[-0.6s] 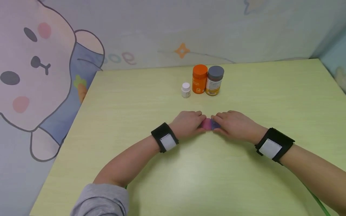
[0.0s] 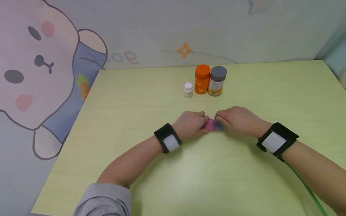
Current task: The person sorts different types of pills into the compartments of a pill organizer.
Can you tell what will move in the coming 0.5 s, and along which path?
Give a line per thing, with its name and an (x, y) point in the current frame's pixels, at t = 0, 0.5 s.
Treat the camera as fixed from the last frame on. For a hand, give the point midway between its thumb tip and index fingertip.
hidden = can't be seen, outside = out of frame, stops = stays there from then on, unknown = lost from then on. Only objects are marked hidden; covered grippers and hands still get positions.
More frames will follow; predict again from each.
right hand: (218, 119) (217, 112)

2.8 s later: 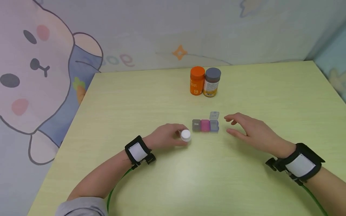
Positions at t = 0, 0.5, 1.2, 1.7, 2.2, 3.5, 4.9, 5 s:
small white pill bottle: (185, 138) (206, 149) stops
small white bottle cap: (186, 134) (207, 145) stops
left hand: (191, 137) (210, 147) stops
right hand: (227, 124) (214, 141) (210, 144) (212, 142) (215, 143) (214, 143) (208, 144) (209, 143)

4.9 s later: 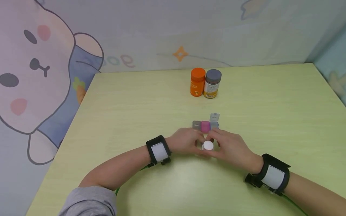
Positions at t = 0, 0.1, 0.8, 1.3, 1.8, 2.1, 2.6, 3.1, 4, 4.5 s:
small white pill bottle: (208, 149) (207, 149) (207, 150) (207, 149) (207, 148) (207, 148) (207, 148) (207, 148) (207, 150) (211, 140)
small white bottle cap: (208, 145) (208, 145) (208, 145) (208, 145) (217, 134) (231, 126) (239, 133) (241, 136) stops
left hand: (209, 150) (209, 150) (209, 150) (208, 150) (209, 149) (209, 149) (210, 149) (210, 149) (208, 126) (208, 126)
right hand: (208, 146) (209, 145) (209, 145) (207, 144) (216, 133) (229, 127) (239, 133) (237, 135) (208, 145) (211, 139)

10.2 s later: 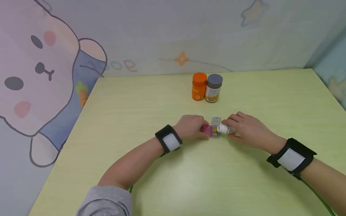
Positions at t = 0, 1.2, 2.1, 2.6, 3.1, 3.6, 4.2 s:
small white pill bottle: (227, 130) (214, 149) (214, 148) (214, 149) (215, 150) stops
small white bottle cap: (243, 141) (243, 141) (240, 138) (220, 140) (216, 146) stops
left hand: (210, 130) (213, 127) (218, 148) stops
right hand: (227, 129) (228, 139) (238, 139) (221, 139) (219, 145) stops

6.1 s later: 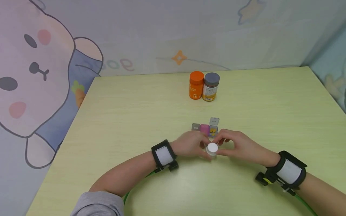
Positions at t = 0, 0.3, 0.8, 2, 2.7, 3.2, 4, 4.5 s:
small white pill bottle: (211, 151) (211, 151) (212, 151) (211, 151) (208, 152) (174, 132) (161, 121) (154, 114)
small white bottle cap: (212, 148) (212, 147) (213, 147) (213, 147) (209, 149) (174, 128) (161, 116) (153, 110)
left hand: (214, 151) (213, 151) (213, 151) (213, 151) (210, 150) (180, 132) (171, 104) (202, 129)
right hand: (216, 146) (212, 147) (212, 147) (212, 147) (213, 146) (219, 142) (223, 130) (217, 117)

